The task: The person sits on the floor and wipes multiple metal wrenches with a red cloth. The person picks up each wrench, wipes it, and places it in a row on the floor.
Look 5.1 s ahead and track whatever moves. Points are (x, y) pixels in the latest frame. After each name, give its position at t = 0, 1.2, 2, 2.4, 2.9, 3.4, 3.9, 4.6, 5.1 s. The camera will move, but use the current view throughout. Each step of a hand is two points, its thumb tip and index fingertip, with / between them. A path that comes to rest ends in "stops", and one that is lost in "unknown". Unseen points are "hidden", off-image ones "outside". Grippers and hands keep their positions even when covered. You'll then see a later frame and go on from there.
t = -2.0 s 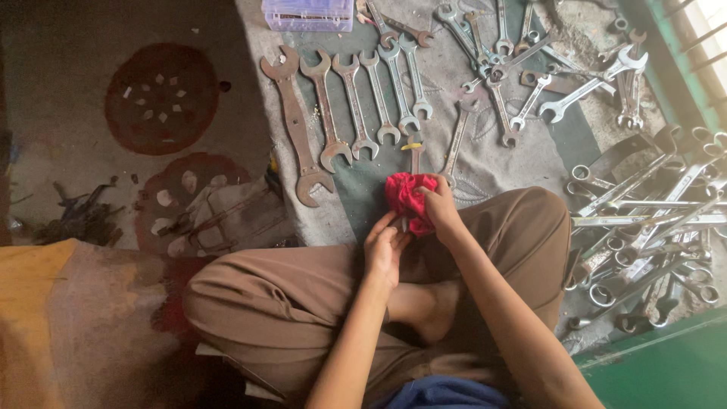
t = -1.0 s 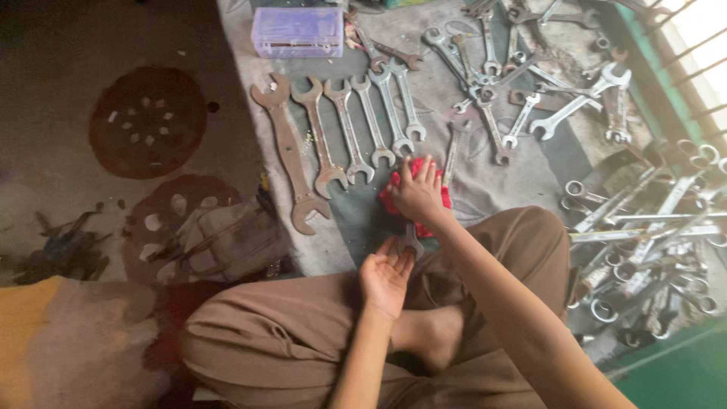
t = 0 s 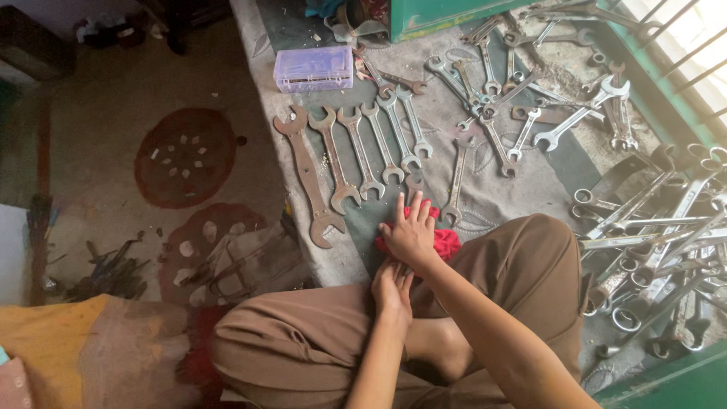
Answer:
red cloth: (420, 234) (411, 260) (450, 177) (450, 162) (452, 163) (474, 216) (467, 221) (431, 246) (433, 235)
rusty brown open-end wrench: (409, 225) (425, 242) (426, 121) (426, 111) (426, 114) stops
tarnished steel open-end wrench: (458, 180) (458, 180) (458, 180) (458, 180) (458, 180) (457, 159) (455, 166) (426, 211) (418, 229)
left hand: (392, 261)/(395, 252) (422, 260)/(414, 232) (426, 157)/(424, 152) (408, 106)/(409, 90) (420, 119)/(420, 97) (437, 142)/(426, 115) (434, 147)/(431, 133) (378, 244)/(405, 225) (381, 254)/(408, 243)
right hand: (381, 226)/(404, 194) (418, 222)/(412, 222) (430, 132)/(431, 123) (436, 119)/(431, 110) (437, 128)/(434, 125) (447, 185)/(463, 189) (444, 189)/(456, 196) (377, 254)/(393, 225) (383, 223)/(398, 191)

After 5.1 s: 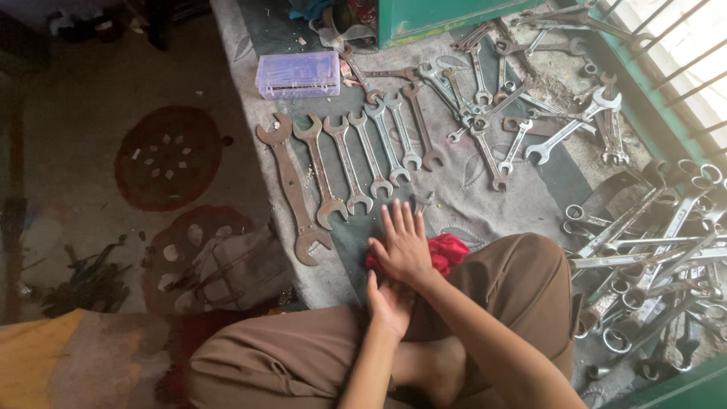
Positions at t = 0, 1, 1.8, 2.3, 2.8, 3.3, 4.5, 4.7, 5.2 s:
red cloth: (423, 253) (418, 219) (437, 223) (448, 214) (402, 264) (407, 243) (404, 218) (403, 227) (422, 231)
tarnished steel open-end wrench: (407, 248) (407, 253) (427, 277) (432, 263) (408, 286) (404, 274) (415, 228) (422, 225) (424, 267)
left hand: (369, 271)/(396, 259) (373, 277)/(393, 269) (424, 317)/(423, 305) (433, 293)/(414, 279) (403, 287)/(401, 292) (399, 282)/(401, 291) (398, 236)/(410, 244) (411, 255)/(399, 258) (423, 293)/(412, 294)
right hand: (371, 241)/(387, 206) (388, 223)/(393, 193) (411, 223)/(427, 191) (440, 205)/(444, 192) (405, 259)/(398, 258) (409, 234)/(403, 238) (420, 207)/(411, 205) (412, 215)/(403, 215) (433, 214)/(425, 214)

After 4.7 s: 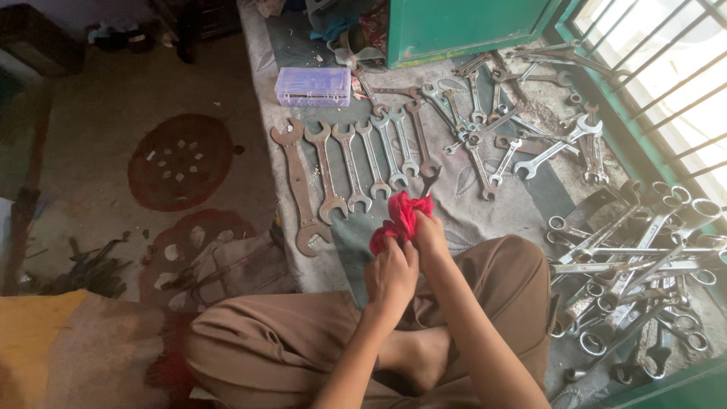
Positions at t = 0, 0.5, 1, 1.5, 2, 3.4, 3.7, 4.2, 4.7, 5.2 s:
red cloth: (400, 222) (417, 227) (397, 236) (405, 232) (404, 243) (414, 242) (436, 218) (440, 165) (450, 161) (465, 189)
tarnished steel open-end wrench: (416, 214) (416, 251) (408, 232) (403, 258) (404, 238) (412, 224) (430, 198) (430, 140) (432, 131) (432, 130)
long dark steel wrench: (500, 122) (500, 122) (500, 122) (500, 122) (500, 122) (500, 122) (500, 122) (500, 122) (492, 119) (512, 113)
left hand: (406, 244)/(394, 248) (414, 278)/(404, 280) (406, 266)/(397, 261) (406, 283)/(397, 285) (396, 266)/(393, 272) (402, 263)/(414, 274) (434, 229)/(423, 227) (437, 177)/(426, 175) (440, 173)/(430, 163) (444, 165)/(439, 137)
right hand: (408, 211)/(401, 210) (427, 211)/(420, 211) (405, 230)/(396, 229) (418, 224)/(409, 219) (409, 239)/(394, 233) (421, 235)/(430, 223) (442, 205)/(448, 193) (438, 155)/(441, 141) (451, 151)/(454, 137) (484, 177)/(486, 164)

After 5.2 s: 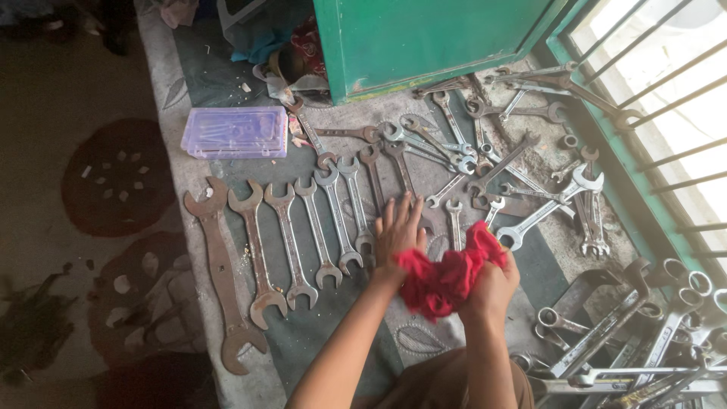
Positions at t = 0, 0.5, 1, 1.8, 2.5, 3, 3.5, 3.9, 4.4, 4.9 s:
red cloth: (450, 273) (432, 291) (496, 271) (457, 305) (370, 362) (376, 331) (380, 314) (368, 336) (388, 296) (385, 310)
large shiny open-end wrench: (550, 207) (550, 207) (550, 207) (478, 241) (387, 343) (379, 355) (382, 365) (371, 347) (386, 363) (380, 355)
left hand: (422, 231)/(416, 196) (422, 232)/(412, 210) (457, 219)/(460, 208) (458, 275)/(450, 271) (376, 368)/(386, 368) (372, 382)/(378, 375) (382, 384)/(383, 383) (368, 372)/(369, 364) (396, 408)/(381, 387) (385, 396)/(374, 375)
right hand: (474, 258)/(476, 240) (458, 270)/(457, 256) (521, 263)/(536, 255) (476, 292)/(481, 272) (344, 376)/(366, 342) (354, 339)/(378, 310) (358, 317)/(382, 288) (357, 355)/(374, 320) (389, 298)/(395, 282) (398, 290)/(384, 284)

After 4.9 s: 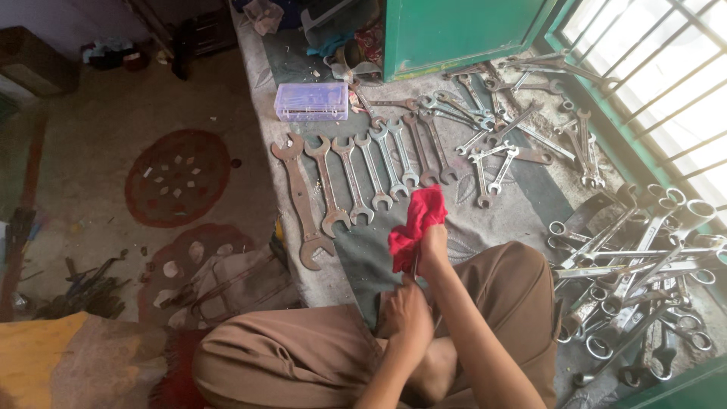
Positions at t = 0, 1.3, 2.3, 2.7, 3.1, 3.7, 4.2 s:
red cloth: (418, 227) (435, 236) (436, 235) (436, 236) (430, 239) (444, 233) (438, 231)
large shiny open-end wrench: (415, 259) (437, 243) (443, 242) (441, 246) (444, 244) (448, 239) (449, 230)
left hand: (418, 296)/(409, 281) (395, 268)/(407, 274) (417, 274)/(399, 259) (414, 270)/(410, 264) (422, 283)/(412, 262) (433, 271)/(416, 252) (419, 259)/(427, 267)
right hand: (429, 208)/(418, 208) (450, 214)/(442, 215) (450, 222)/(440, 217) (449, 221)/(439, 220) (440, 220)/(428, 219) (450, 226)/(439, 218) (446, 212)/(444, 211)

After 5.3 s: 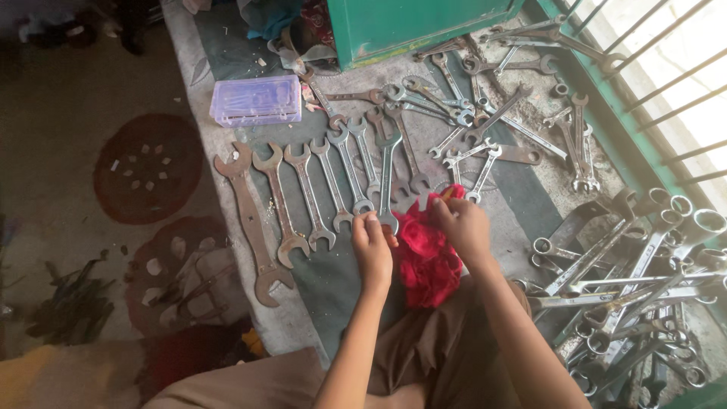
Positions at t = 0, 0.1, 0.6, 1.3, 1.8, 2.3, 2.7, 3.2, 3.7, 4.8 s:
red cloth: (429, 250) (427, 248) (435, 239) (437, 180) (457, 169) (470, 217) (444, 207) (449, 198) (454, 189) (442, 179)
large shiny open-end wrench: (387, 182) (395, 176) (418, 153) (418, 152) (425, 159) (430, 154) (435, 156) (434, 148) (426, 138) (428, 133)
small shiny open-end wrench: (484, 174) (484, 174) (491, 158) (512, 143) (520, 155) stops
dark steel combination wrench: (457, 180) (457, 180) (483, 170) (499, 131) (507, 175) stops
flat rusty metal bar: (511, 153) (511, 153) (511, 153) (533, 141) (538, 158) stops
long dark steel wrench: (499, 114) (499, 114) (499, 114) (521, 63) (532, 70) stops
bluish steel combination wrench: (425, 105) (425, 105) (425, 105) (414, 91) (414, 91) (416, 88) (416, 88) (416, 88) (416, 88) (411, 74)
left hand: (371, 217)/(380, 215) (379, 208)/(387, 206) (414, 184)/(416, 181) (419, 191)/(423, 185) (429, 194)/(430, 190) (444, 194)/(429, 184) (413, 167)/(406, 157) (412, 166)/(399, 145) (407, 173)/(406, 147) (406, 157)/(403, 135)
right hand: (437, 204)/(444, 213) (425, 199)/(434, 202) (440, 194)/(446, 179) (435, 145)/(433, 125) (443, 127)/(438, 99) (489, 210)/(484, 187) (428, 164)/(444, 154) (425, 164)/(439, 158) (429, 152)/(435, 150) (417, 124)/(428, 133)

